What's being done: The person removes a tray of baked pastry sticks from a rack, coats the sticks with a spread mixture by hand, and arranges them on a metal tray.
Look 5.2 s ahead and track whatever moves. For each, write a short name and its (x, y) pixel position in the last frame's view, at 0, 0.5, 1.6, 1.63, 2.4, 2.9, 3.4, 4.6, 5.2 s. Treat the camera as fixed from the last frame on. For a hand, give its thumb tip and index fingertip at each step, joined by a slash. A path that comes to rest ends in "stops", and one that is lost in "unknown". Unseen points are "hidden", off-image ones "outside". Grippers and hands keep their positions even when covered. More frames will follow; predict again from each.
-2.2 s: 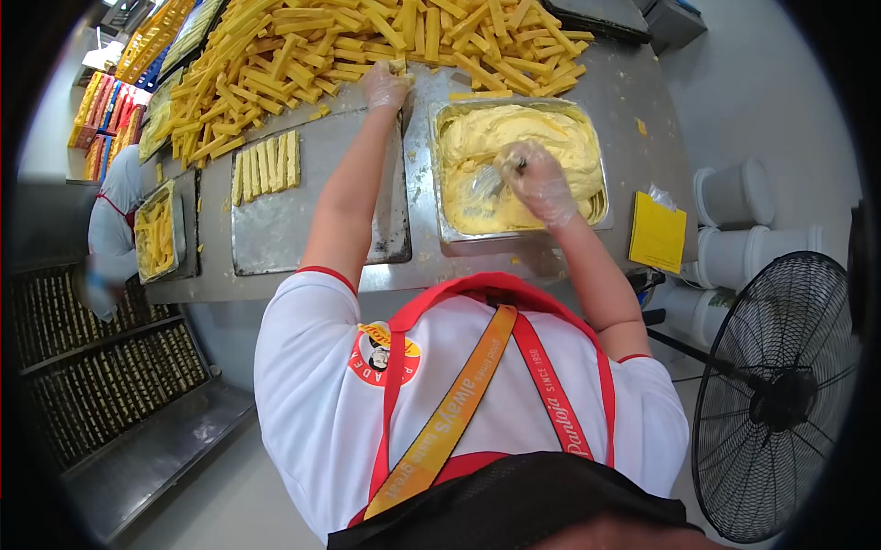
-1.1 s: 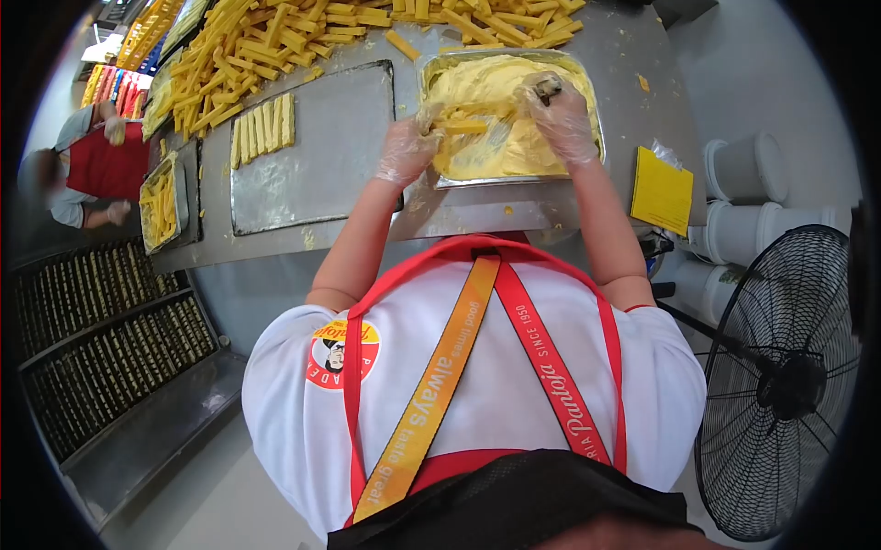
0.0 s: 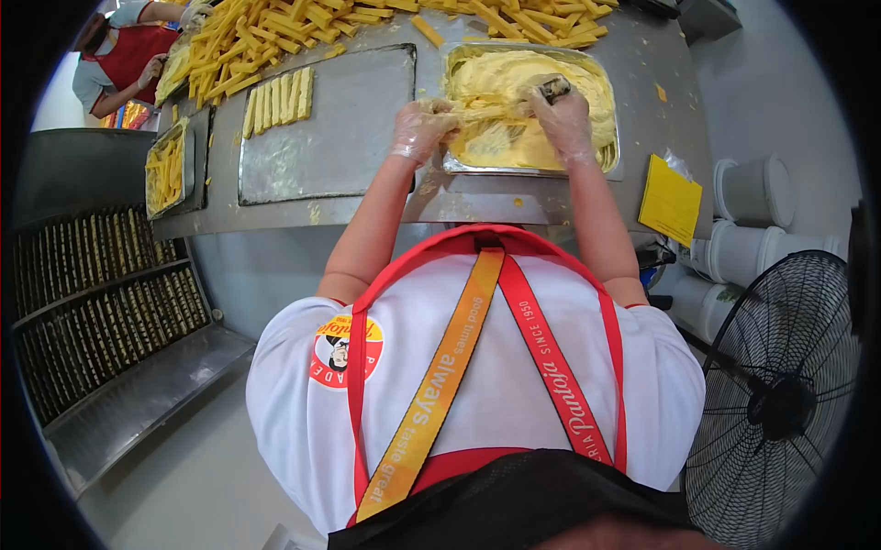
dark-handled spreading spatula: (542, 95) (546, 106) (521, 101) (510, 110) (547, 91) (542, 92) (551, 94) (543, 87) (495, 118)
yellow pastry stick: (482, 113) (319, 87) stops
yellow pastry stick: hidden hidden (441, 28) (438, 27) (478, 107) (479, 106) (485, 108) (327, 86) (327, 86)
left hand: (456, 121)/(454, 112) (322, 110)/(317, 110) (440, 39)/(450, 33) (437, 34)/(446, 27) (456, 118)/(447, 92) (463, 118)/(455, 91) (458, 114)/(456, 106) (399, 44)/(376, 33) (469, 18)/(468, 14)
right hand: (525, 94)/(531, 93) (528, 103)/(532, 103) (513, 89)/(518, 90) (501, 99)/(507, 98) (527, 86)/(531, 85) (532, 88)/(530, 93) (530, 92)/(535, 91) (525, 91)/(529, 87) (488, 118)/(495, 120)

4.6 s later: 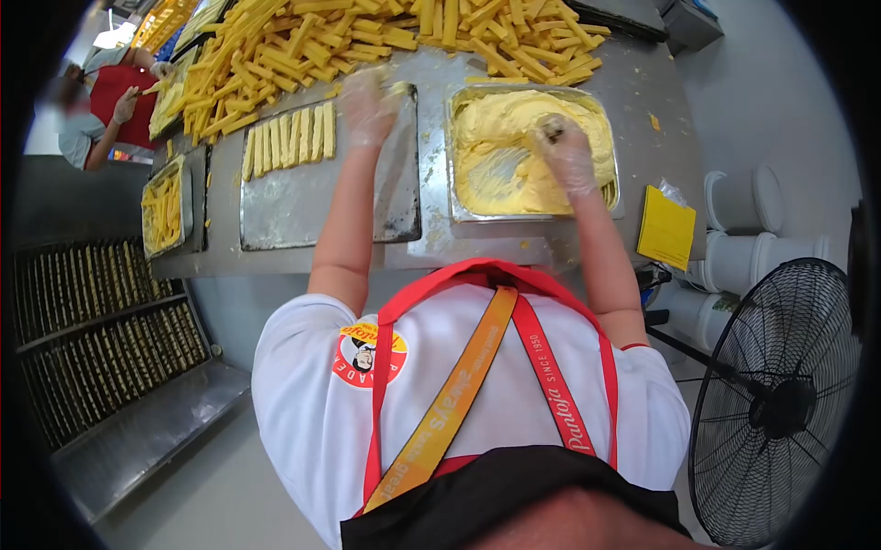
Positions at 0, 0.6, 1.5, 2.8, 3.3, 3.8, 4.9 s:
dark-handled spreading spatula: (548, 133) (503, 168) (560, 134) (562, 142) (545, 144) (510, 146) (533, 150)
yellow pastry stick: hidden (486, 67) (494, 157) (491, 160) (341, 124) stops
left hand: (403, 89)/(380, 77) (470, 59)/(468, 53) (472, 172)/(467, 143) (469, 172)/(461, 162) (342, 152)/(336, 154) (329, 94)/(309, 88) (454, 144)/(455, 130)
right hand: (531, 138)/(534, 134) (497, 169)/(503, 169) (545, 135)/(549, 133) (546, 140)/(545, 141) (527, 145)/(534, 148) (497, 138)/(504, 135) (521, 142)/(532, 141)

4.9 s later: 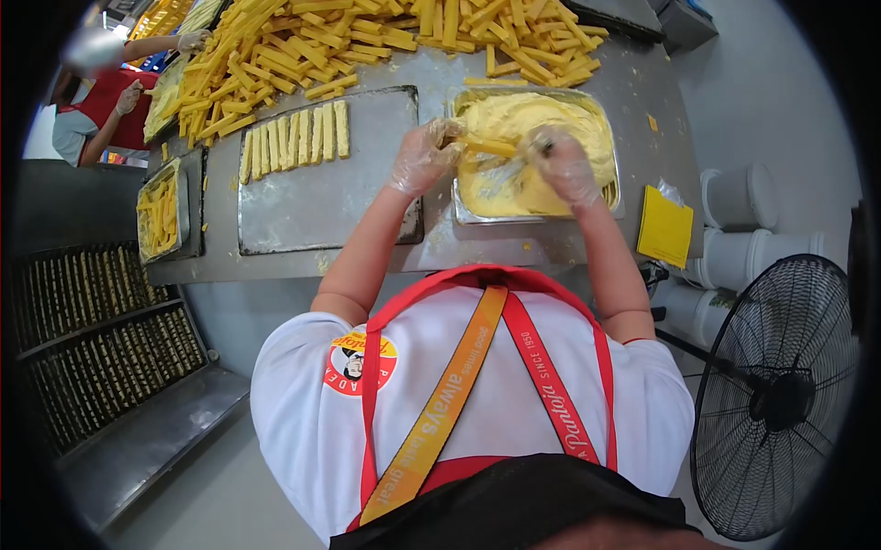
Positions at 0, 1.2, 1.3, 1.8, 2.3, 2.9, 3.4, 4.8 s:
dark-handled spreading spatula: (537, 151) (559, 149) (562, 142) (555, 150) (555, 146) (505, 167) (558, 141) (561, 161)
yellow pastry stick: (486, 144) (485, 159) (489, 162) (357, 119) (348, 125) stops
yellow pastry stick: hidden hidden hidden hidden hidden (338, 70) (485, 161) (371, 125)
left hand: (459, 146)/(459, 132) (478, 175)/(471, 166) (468, 176)/(461, 167) (357, 146)/(346, 146) (309, 104)/(299, 99) (318, 86)/(312, 83) (464, 165)/(468, 151) (378, 146)/(371, 146)
right hand: (525, 144)/(535, 143) (542, 144)/(540, 148) (547, 140)/(547, 144) (538, 148)/(542, 149) (536, 142)/(538, 143) (495, 164)/(498, 162) (545, 147)/(553, 144) (543, 160)/(548, 161)

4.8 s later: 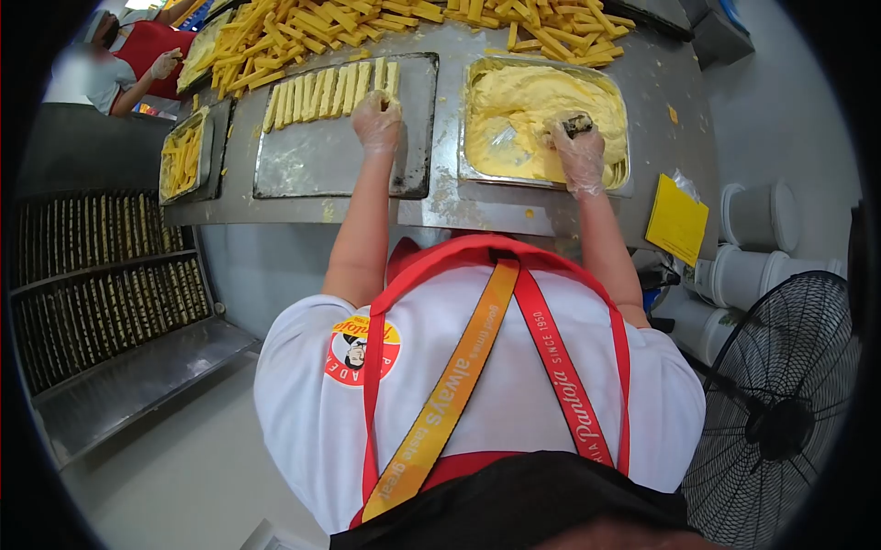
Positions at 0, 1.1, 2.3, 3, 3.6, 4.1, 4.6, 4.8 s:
dark-handled spreading spatula: (569, 128) (513, 119) (522, 134) (559, 94) (560, 104) (572, 119) (523, 123) (528, 116)
yellow pastry stick: hidden (350, 20) (430, 50) (493, 116) (500, 121) (400, 83) stops
left hand: (393, 102)/(387, 102) (366, 29)/(357, 23) (408, 66)/(409, 58) (485, 126)/(477, 103) (491, 131)/(485, 122) (401, 99)/(393, 98) (414, 89)/(384, 87) (371, 48)/(353, 44)
right hand: (550, 125)/(556, 128) (509, 110)/(514, 104) (514, 135)/(518, 129) (549, 97)/(547, 97) (547, 100)/(546, 101) (554, 111)/(559, 111) (508, 121)/(510, 120) (520, 109)/(526, 106)

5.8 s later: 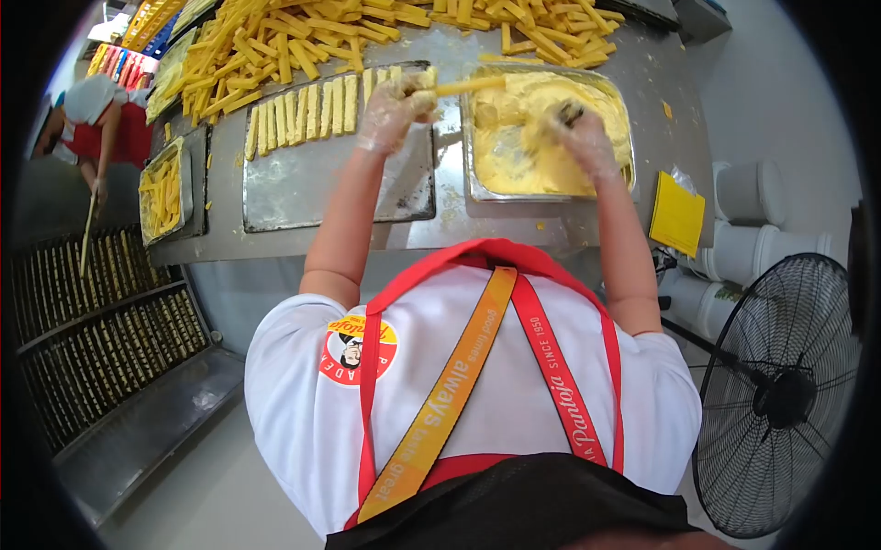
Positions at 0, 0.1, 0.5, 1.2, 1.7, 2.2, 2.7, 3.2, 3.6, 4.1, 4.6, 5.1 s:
dark-handled spreading spatula: (562, 118) (564, 120) (579, 125) (577, 130) (583, 135) (536, 162) (548, 120) (560, 134) (581, 130) (573, 134) (590, 141) (586, 152)
yellow pastry stick: (468, 85) (487, 118) (505, 139) (512, 139) (416, 91) (411, 96) stops
yellow pastry stick: hidden hidden hidden hidden hidden hidden (335, 43) (492, 108) (517, 140) (513, 144) (467, 128) (416, 96)
left hand: (432, 99)/(433, 87) (456, 125)/(455, 107) (480, 148)/(478, 125) (485, 148)/(480, 123) (418, 113)/(406, 112) (401, 104)/(375, 106) (352, 56)/(338, 49) (458, 105)/(452, 93) (490, 150)/(490, 124) (488, 154)/(484, 138) (451, 142)/(440, 136) (357, 122)/(350, 124)
right hand: (546, 121)/(552, 125) (549, 122)/(556, 120) (565, 122)/(566, 120) (559, 126)/(565, 127) (566, 132)/(568, 133) (522, 165)/(523, 164) (533, 122)/(539, 122) (547, 133)/(553, 126) (567, 127)/(566, 120) (561, 133)/(560, 128) (575, 136)/(578, 131) (569, 145)/(573, 138)

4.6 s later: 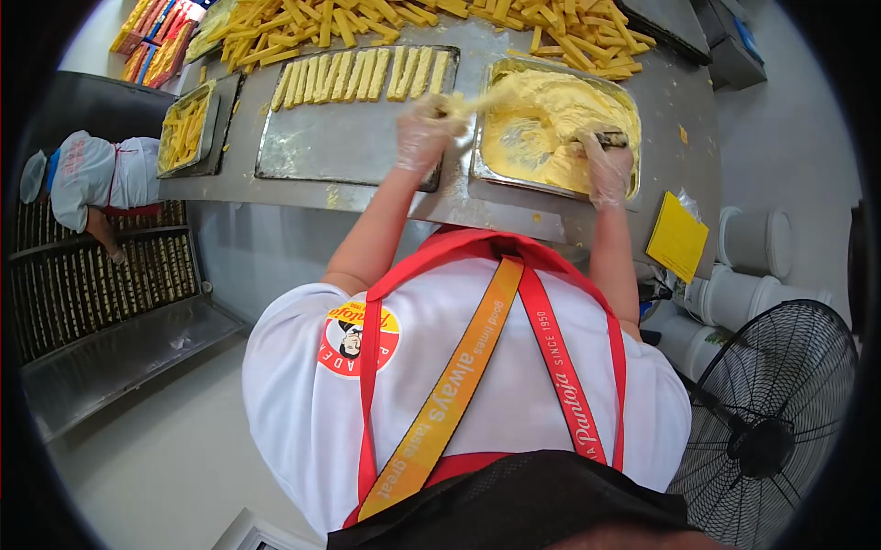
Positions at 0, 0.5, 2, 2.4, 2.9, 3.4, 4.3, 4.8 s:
dark-handled spreading spatula: (597, 140) (592, 150) (553, 156) (539, 146) (569, 135) (562, 132) (540, 129) (536, 131)
yellow pastry stick: (478, 103) (435, 64) stops
bunch of yellow pastry sticks: hidden hidden hidden outside outside outside (540, 19) (541, 22)
left hand: (462, 117)/(454, 110) (381, 90)/(374, 90) (380, 95)/(377, 91) (416, 51)/(402, 36) outside outside (540, 19)/(541, 1) (512, 40)/(514, 25)
right hand: (583, 132)/(587, 130) (576, 140)/(581, 135) (531, 149)/(540, 142) (530, 142)/(533, 134) (559, 130)/(565, 124) (555, 131)/(561, 122) (533, 118)/(541, 115) (528, 139)/(532, 137)

